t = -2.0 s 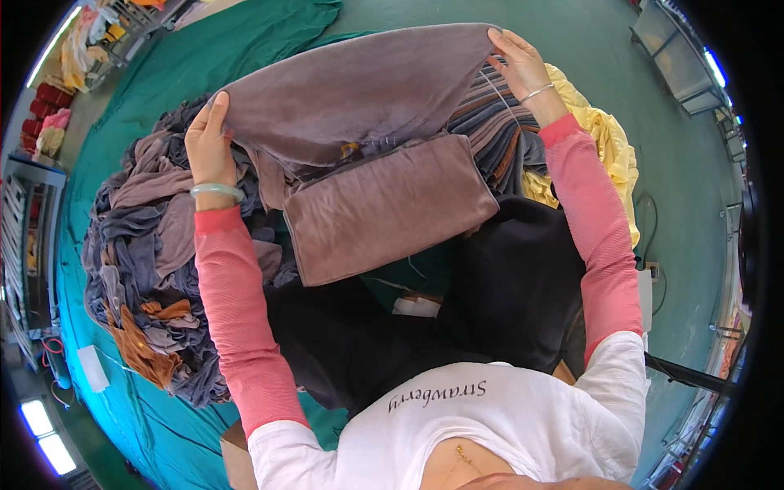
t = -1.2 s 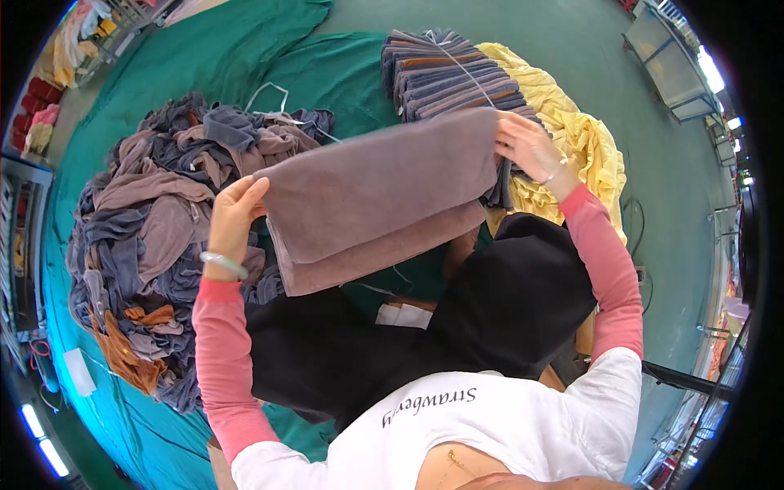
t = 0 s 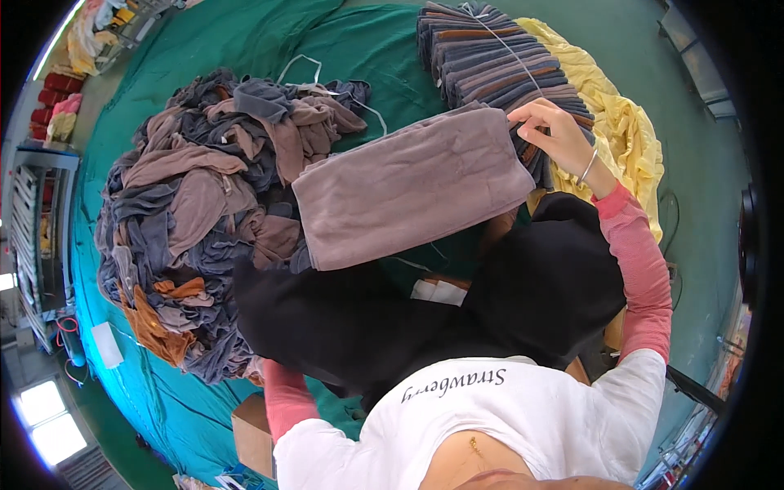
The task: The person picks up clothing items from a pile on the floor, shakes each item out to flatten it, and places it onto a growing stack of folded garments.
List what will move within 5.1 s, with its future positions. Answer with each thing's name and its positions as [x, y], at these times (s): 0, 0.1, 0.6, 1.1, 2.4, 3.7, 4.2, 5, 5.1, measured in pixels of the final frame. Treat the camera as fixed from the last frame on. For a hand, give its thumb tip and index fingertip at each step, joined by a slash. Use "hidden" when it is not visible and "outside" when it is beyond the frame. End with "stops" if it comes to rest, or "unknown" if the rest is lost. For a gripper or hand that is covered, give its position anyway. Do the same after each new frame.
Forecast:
blue-gray towel: hidden hidden [247, 124] [366, 91] [361, 56] [438, 163] [429, 133] [422, 195] [422, 195]
left hand: [284, 303]/[277, 299] [281, 295]/[272, 291] [211, 123]/[204, 115] [331, 94]/[322, 69] [217, 77]/[243, 55] [318, 181]/[323, 172] [302, 162]/[293, 116] [239, 260]/[238, 252] [259, 280]/[258, 276]
right hand: [524, 133]/[516, 121] [525, 129]/[517, 119] [467, 111]/[456, 100] [422, 57]/[417, 45] outside [560, 119]/[544, 117] [555, 117]/[546, 96] [642, 484]/outside outside

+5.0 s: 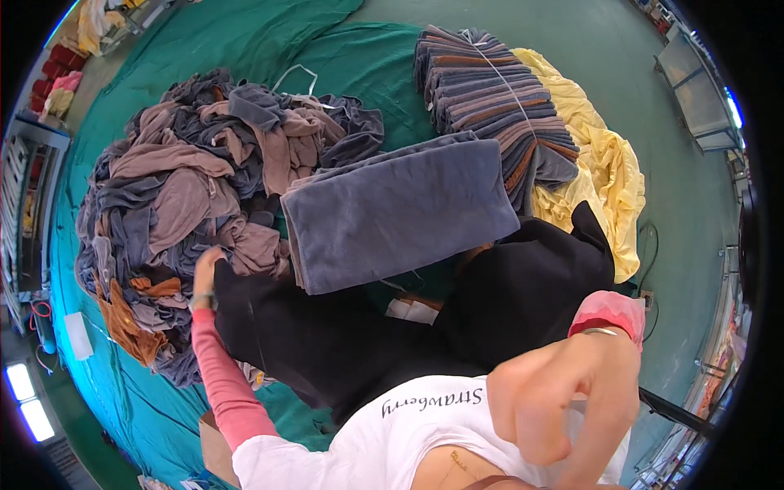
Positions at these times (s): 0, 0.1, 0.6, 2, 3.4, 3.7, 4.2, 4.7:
mauve towel: hidden hidden hidden [227, 186] [387, 60] [402, 98] [421, 81] [415, 86]
left hand: [229, 252]/[229, 244] [245, 276]/[244, 272] [263, 292]/[261, 292] [161, 179]/[166, 168] [273, 52]/[334, 7] [371, 127]/[357, 86] [303, 74]/[307, 68] [270, 56]/[281, 53]
right hand: [618, 468]/[603, 475] [583, 480]/[560, 489] [584, 489]/outside [612, 474]/outside [425, 136]/[419, 106] [443, 83]/[425, 76] [527, 53]/[513, 41] [558, 60]/[558, 37]

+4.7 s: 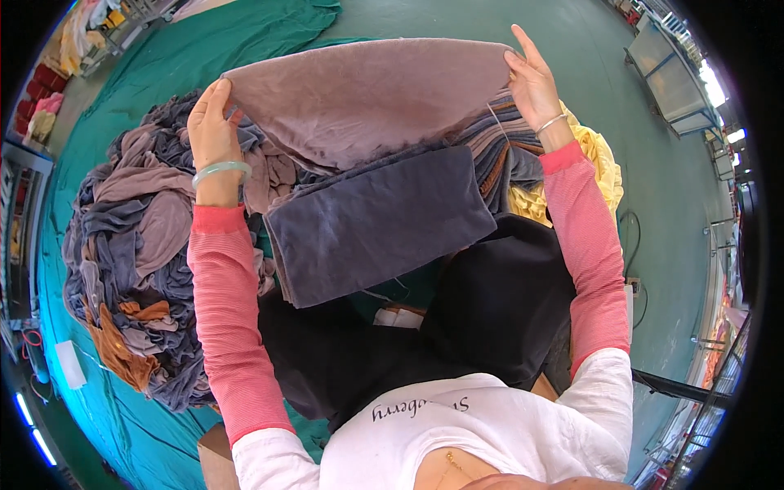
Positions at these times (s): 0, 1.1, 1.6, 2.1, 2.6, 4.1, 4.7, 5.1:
mauve towel: [368, 98] [396, 185] [385, 226] stops
blue-gray towel: hidden hidden hidden hidden hidden [318, 111] [390, 89] [398, 77]
mauve towel: hidden hidden hidden hidden hidden [145, 182] [115, 163] [150, 55]
left hand: [220, 83]/[231, 79] [313, 213]/[293, 169] [271, 286]/[261, 253] [224, 327]/[217, 323] [240, 334]/[231, 338] [76, 146]/[82, 137] unknown
right hand: [510, 53]/[508, 31] [485, 161]/[475, 153] [480, 202]/[480, 179] outside [266, 462]/[272, 465] [307, 58]/[308, 55] [411, 9]/[401, 22] [416, 7]/[395, 21]

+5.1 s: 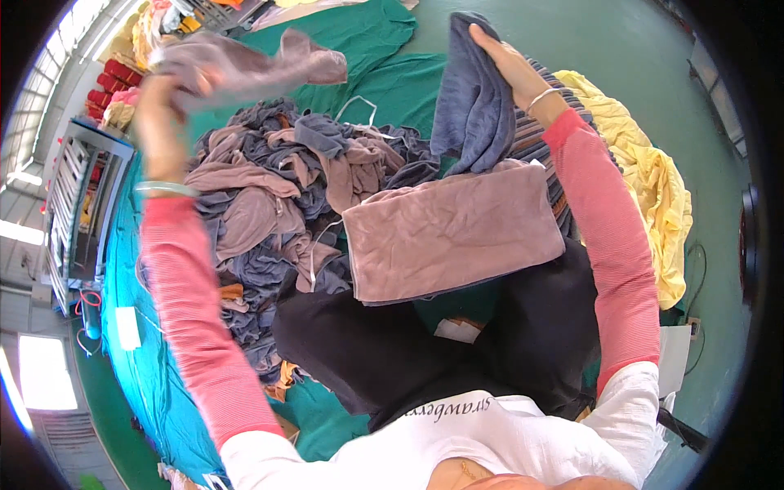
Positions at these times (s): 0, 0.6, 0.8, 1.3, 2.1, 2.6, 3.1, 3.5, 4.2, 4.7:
blue-gray towel: [472, 98] [396, 148] [400, 156] [407, 91] [432, 104] [483, 98] [473, 192] [478, 175] [459, 229] [459, 229]
mauve towel: [245, 67] [292, 126] [308, 146] [344, 192] [339, 160] [347, 155] [338, 215] [336, 198] [331, 167] [403, 86]
left hand: [185, 72]/[199, 66] [360, 107]/[377, 102] [345, 136]/[362, 127] [242, 109]/[265, 93] [311, 99]/[305, 78] [280, 129]/[271, 114] [348, 189]/[343, 173] [354, 213]/[358, 198] [313, 65]/[321, 64] [445, 141]/[428, 99]
right hand: [482, 31]/[466, 44] [460, 55]/[445, 69] [457, 54]/[435, 81] outside [570, 46]/[563, 44] [671, 98]/[656, 85] [589, 154]/[575, 146] [576, 161]/[569, 136] [467, 164]/[463, 123] [417, 88]/[406, 64]

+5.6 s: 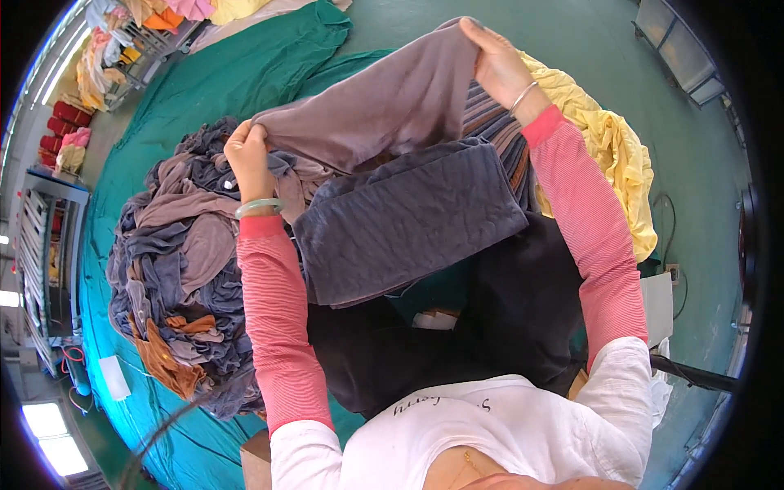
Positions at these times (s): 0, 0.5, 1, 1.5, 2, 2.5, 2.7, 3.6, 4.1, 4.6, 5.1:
mauve towel: [380, 108] [381, 110] [420, 190] [421, 189] [396, 188] [409, 219] stops
blue-gray towel: hidden hidden hidden hidden hidden hidden hidden [264, 201] [332, 124] [340, 107] [376, 102]
left hand: [262, 127]/[269, 128] [252, 114]/[261, 113] [236, 301]/[249, 278] [337, 228]/[313, 194] [273, 266]/[275, 251] [374, 267]/[362, 209] [295, 234]/[283, 205] [218, 220]/[223, 203] [305, 135]/[322, 104] [252, 107]/[279, 84] [262, 118]/[266, 119]
right hand: [463, 25]/[454, 27] [493, 43]/[488, 49] [643, 142]/[628, 147] [519, 143]/[510, 155] [530, 168]/[518, 152] [446, 231]/[420, 177] [456, 225]/[436, 170] [428, 188]/[411, 144] [385, 58]/[366, 86] [407, 30]/[391, 30] [467, 32]/[464, 27]

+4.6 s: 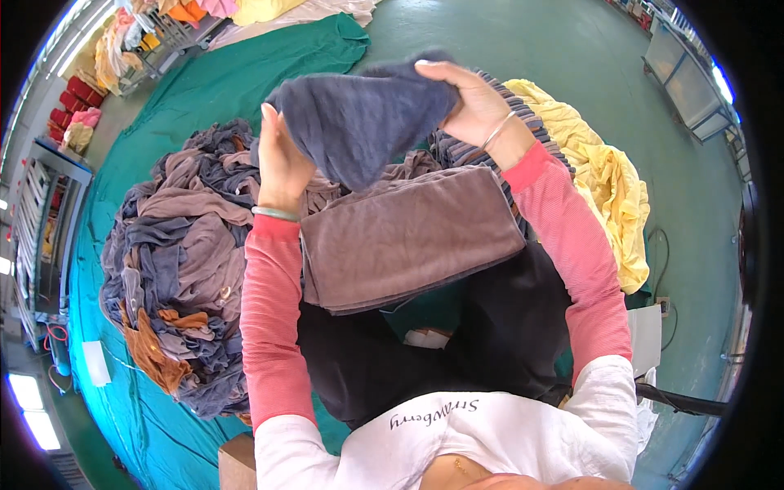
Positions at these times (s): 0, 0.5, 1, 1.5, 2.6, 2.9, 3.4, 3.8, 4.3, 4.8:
blue-gray towel: [359, 122] [392, 122] [405, 121] [439, 235] [402, 243] stops
mauve towel: [208, 257] [208, 257] [208, 257] [208, 257] [208, 257] [208, 257] [208, 257] [199, 257] [134, 286] [156, 224]
blue-gray towel: hidden hidden hidden hidden hidden hidden hidden [234, 246] [210, 259] [247, 140]
left hand: [277, 111]/[305, 93] [282, 123]/[286, 125] [283, 115]/[272, 94] [270, 315]/[257, 314] [284, 278]/[286, 262] [245, 270]/[242, 265] [247, 284]/[241, 282] [195, 265]/[197, 262] [132, 225]/[135, 215] [80, 173]/[84, 157]
right hand: [433, 57]/[418, 55] [485, 63]/[483, 58] [521, 80]/[522, 72] [628, 218]/[626, 181] [510, 218]/[508, 192] [474, 247]/[452, 202] [478, 241]/[454, 203] [465, 237]/[445, 206] [306, 244]/[281, 185] [263, 63]/[256, 51]

